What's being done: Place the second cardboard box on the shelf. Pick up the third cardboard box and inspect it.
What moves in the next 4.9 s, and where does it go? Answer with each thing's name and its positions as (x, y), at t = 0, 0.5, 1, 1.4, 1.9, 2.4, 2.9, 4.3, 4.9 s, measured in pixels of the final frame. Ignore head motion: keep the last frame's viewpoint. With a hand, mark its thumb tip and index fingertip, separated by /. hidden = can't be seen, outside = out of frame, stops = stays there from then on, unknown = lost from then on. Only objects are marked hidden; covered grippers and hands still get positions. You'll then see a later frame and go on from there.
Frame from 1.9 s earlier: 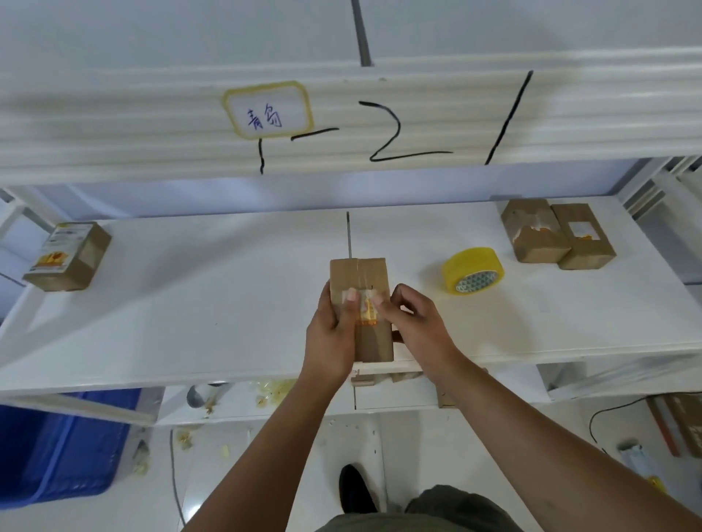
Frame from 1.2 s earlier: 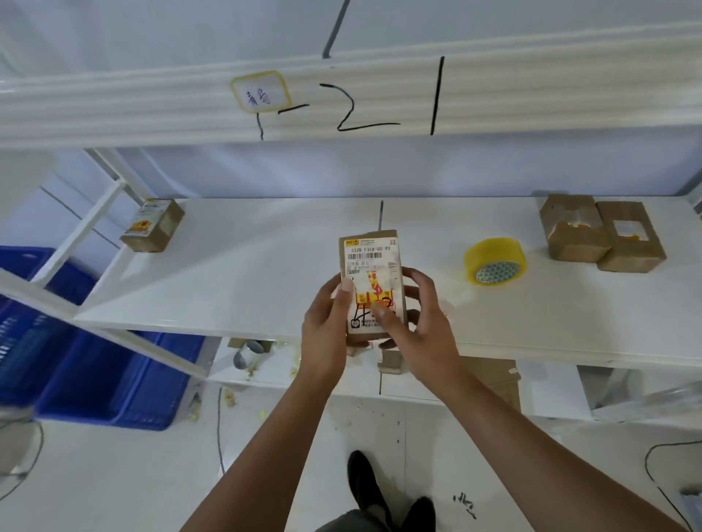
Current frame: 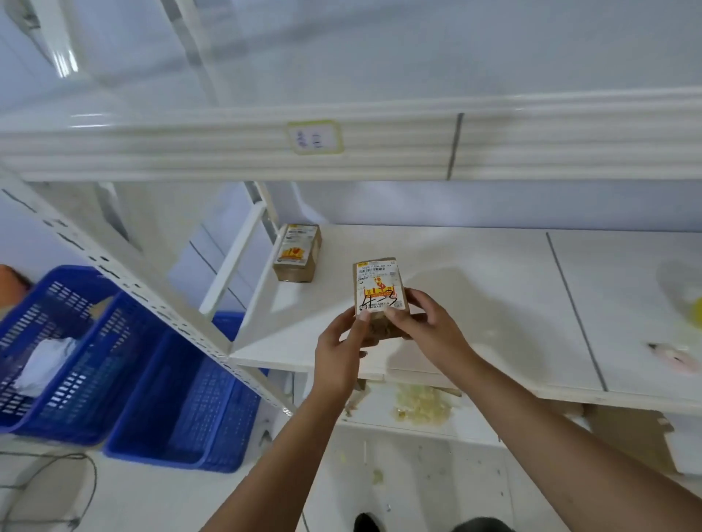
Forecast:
cardboard box with white shipping label marked 4-3: (380, 296) (344, 266) (336, 259) stops
left hand: (360, 312)/(360, 303) (321, 272)/(324, 272) (314, 272)/(315, 287) (316, 266)/(318, 288) (485, 313)/(470, 325) outside outside outside outside
right hand: (388, 305)/(393, 287) (337, 271)/(348, 263) (327, 271)/(338, 259) (332, 267)/(354, 256) (498, 319)/(496, 307) outside outside outside outside

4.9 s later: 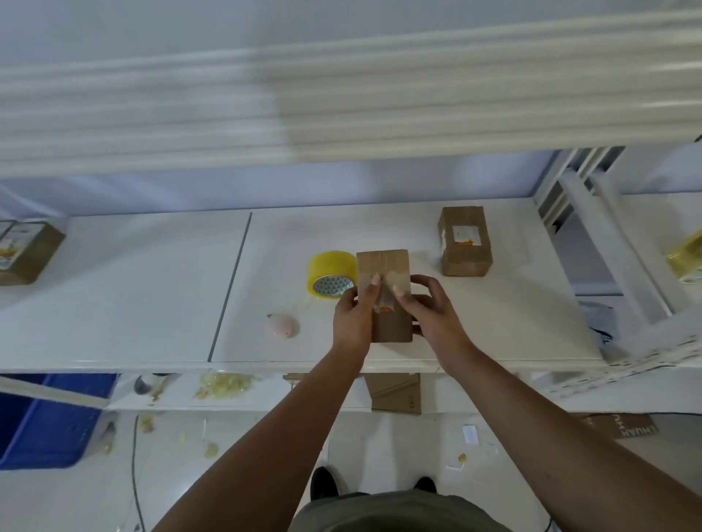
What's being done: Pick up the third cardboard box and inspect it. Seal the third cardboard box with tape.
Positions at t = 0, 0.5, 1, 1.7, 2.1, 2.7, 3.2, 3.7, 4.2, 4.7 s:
cardboard box with red and yellow fragile stickers: (385, 295) (384, 300) (388, 302) (394, 308) stops
yellow tape roll: (332, 275) (332, 275) (332, 275) (328, 274) (332, 273) (327, 277) (346, 260) (407, 251) (447, 292) (460, 304)
left hand: (374, 276)/(376, 283) (370, 280)/(370, 292) (328, 299)/(345, 296) (308, 292)/(307, 283) (308, 293)/(307, 292) (297, 291)/(300, 288) (307, 284)/(314, 263) (343, 251)/(347, 241) (383, 268)/(376, 262) (377, 268)/(367, 262)
right hand: (395, 289)/(405, 280) (389, 294)/(400, 289) (390, 287)/(407, 289) (316, 288)/(322, 257) (336, 285)/(325, 260) (333, 291)/(324, 268) (363, 276)/(352, 255) (409, 244)/(424, 252) (443, 261)/(463, 285) (438, 274)/(448, 287)

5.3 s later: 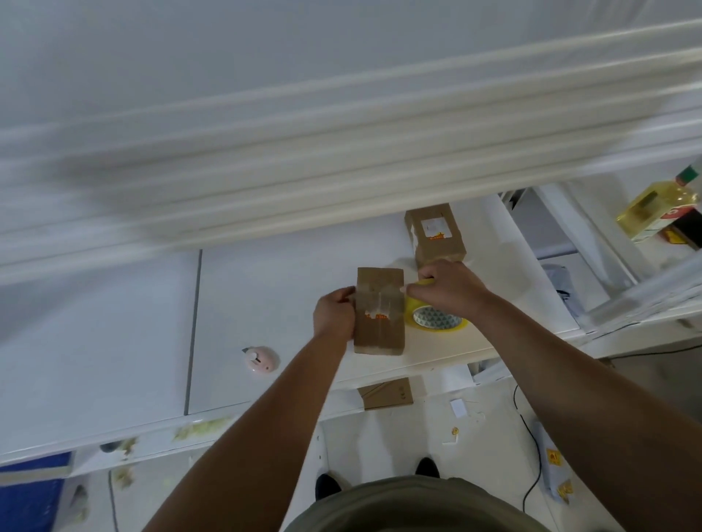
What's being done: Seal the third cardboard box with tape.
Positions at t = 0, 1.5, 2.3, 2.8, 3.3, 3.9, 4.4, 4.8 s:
cardboard box with red and yellow fragile stickers: (380, 310) (289, 311) (286, 323) (289, 315) (287, 312) (264, 324) (263, 322) (263, 328)
yellow tape roll: (435, 309) (403, 298) (388, 295) stops
small pink box cutter: (260, 359) (260, 359) (249, 351) (326, 289) (324, 312) (324, 342) (320, 329) (324, 329)
left hand: (346, 304)/(356, 287) (325, 305)/(290, 276) (250, 355)/(254, 377) (295, 324)/(284, 299) (315, 332)/(287, 292) (299, 346)/(270, 303) (300, 350)/(290, 321) (243, 330)/(251, 324)
right hand: (402, 287)/(429, 295) (361, 285)/(391, 285) (307, 314)/(310, 315) (325, 295)/(325, 306) (325, 313)/(330, 314) (324, 335)/(338, 336) (327, 332)/(335, 337) (260, 337)/(279, 311)

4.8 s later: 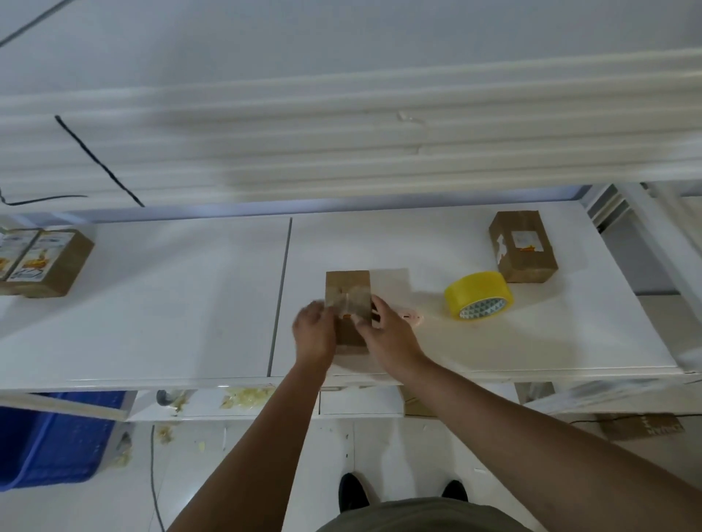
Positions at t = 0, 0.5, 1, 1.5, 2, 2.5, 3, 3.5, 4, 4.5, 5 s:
cardboard box with red and yellow fragile stickers: (349, 309) (355, 286) (369, 292) (361, 302) (356, 301) (354, 303) (354, 303) (354, 303) (354, 303) (354, 303) (361, 300)
yellow tape roll: (478, 296) (478, 296) (478, 296) (478, 296) (478, 296) (473, 299) (495, 302) (499, 282) (434, 294) (422, 298) (427, 300)
left hand: (333, 307)/(338, 304) (351, 269)/(344, 270) (361, 267)/(357, 281) (344, 285)/(339, 282) (348, 294)/(327, 274) (437, 310)/(439, 286) (452, 295)/(457, 294) (444, 291)/(457, 282) (320, 284)/(324, 276) (324, 288)/(325, 285) (361, 292)/(325, 283)
right hand: (351, 315)/(366, 295) (371, 277)/(361, 284) (387, 280)/(379, 309) (371, 303)/(368, 299) (375, 291)/(383, 276) (468, 280)/(473, 280) (503, 286)/(503, 291) (509, 267)/(509, 274) (405, 267)/(424, 284) (385, 273)/(409, 285) (392, 274)/(415, 285)

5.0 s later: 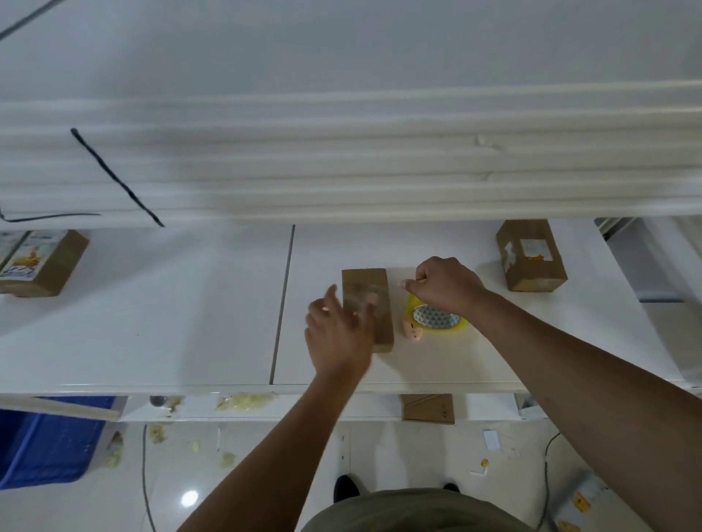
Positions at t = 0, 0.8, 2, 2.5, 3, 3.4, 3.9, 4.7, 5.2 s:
cardboard box with red and yellow fragile stickers: (367, 307) (337, 264) (366, 254) (356, 254) (381, 272) (386, 286) (369, 297) (358, 296) (355, 296)
yellow tape roll: (437, 309) (457, 290) (428, 290) (441, 303) (438, 307) (436, 308) (433, 291) (453, 293) (457, 285)
left hand: (368, 300)/(331, 289) (338, 293)/(320, 269) (364, 282)/(356, 262) (323, 281)/(350, 286) (363, 305)/(399, 308) (376, 293)/(361, 268) (368, 314)/(364, 300) (350, 304)/(359, 300) (342, 304)/(321, 287)
right hand: (400, 281)/(423, 294) (423, 258)/(458, 281) (393, 250)/(432, 277) (426, 278)/(462, 307) (423, 286)/(439, 308) (411, 291)/(446, 315) (451, 267)/(454, 296) (430, 269)/(449, 279) (423, 276)/(440, 260)

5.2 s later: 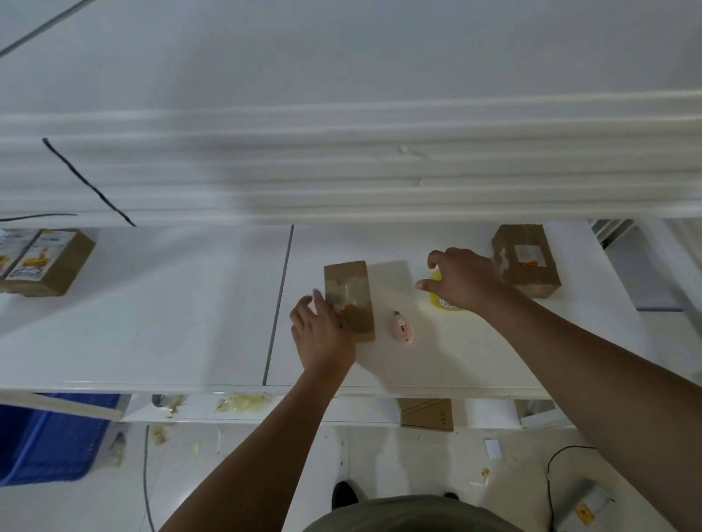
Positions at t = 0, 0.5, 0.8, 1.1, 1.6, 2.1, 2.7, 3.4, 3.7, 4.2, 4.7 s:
cardboard box with red and yellow fragile stickers: (349, 299) (350, 295) (348, 295) (346, 298) (338, 298) (323, 309) (331, 293) (334, 307) (333, 319) (340, 338) (330, 348)
yellow tape roll: (450, 290) (415, 282) stops
small pink box cutter: (403, 327) (403, 327) (394, 330) (397, 296) (392, 321) (403, 335) (410, 344) (410, 344) (410, 344) hidden hidden
left hand: (335, 307)/(316, 290) (379, 314)/(364, 278) (385, 325)/(356, 279) (377, 330)/(354, 281) (372, 328)/(346, 282) (355, 344)/(322, 295) (357, 341)/(324, 281) (320, 298)/(308, 277) (319, 298)/(326, 294) (326, 319)/(316, 309) (293, 330)/(336, 318)
right hand: (415, 280)/(433, 264) (397, 309)/(403, 303) (393, 335)/(404, 317) (392, 302)/(391, 289) (395, 325)/(388, 324) (401, 332)/(407, 319) (352, 296)/(341, 296) (357, 281)/(338, 287) (356, 297)/(338, 295) (343, 326)/(360, 313) (352, 374)/(379, 316)

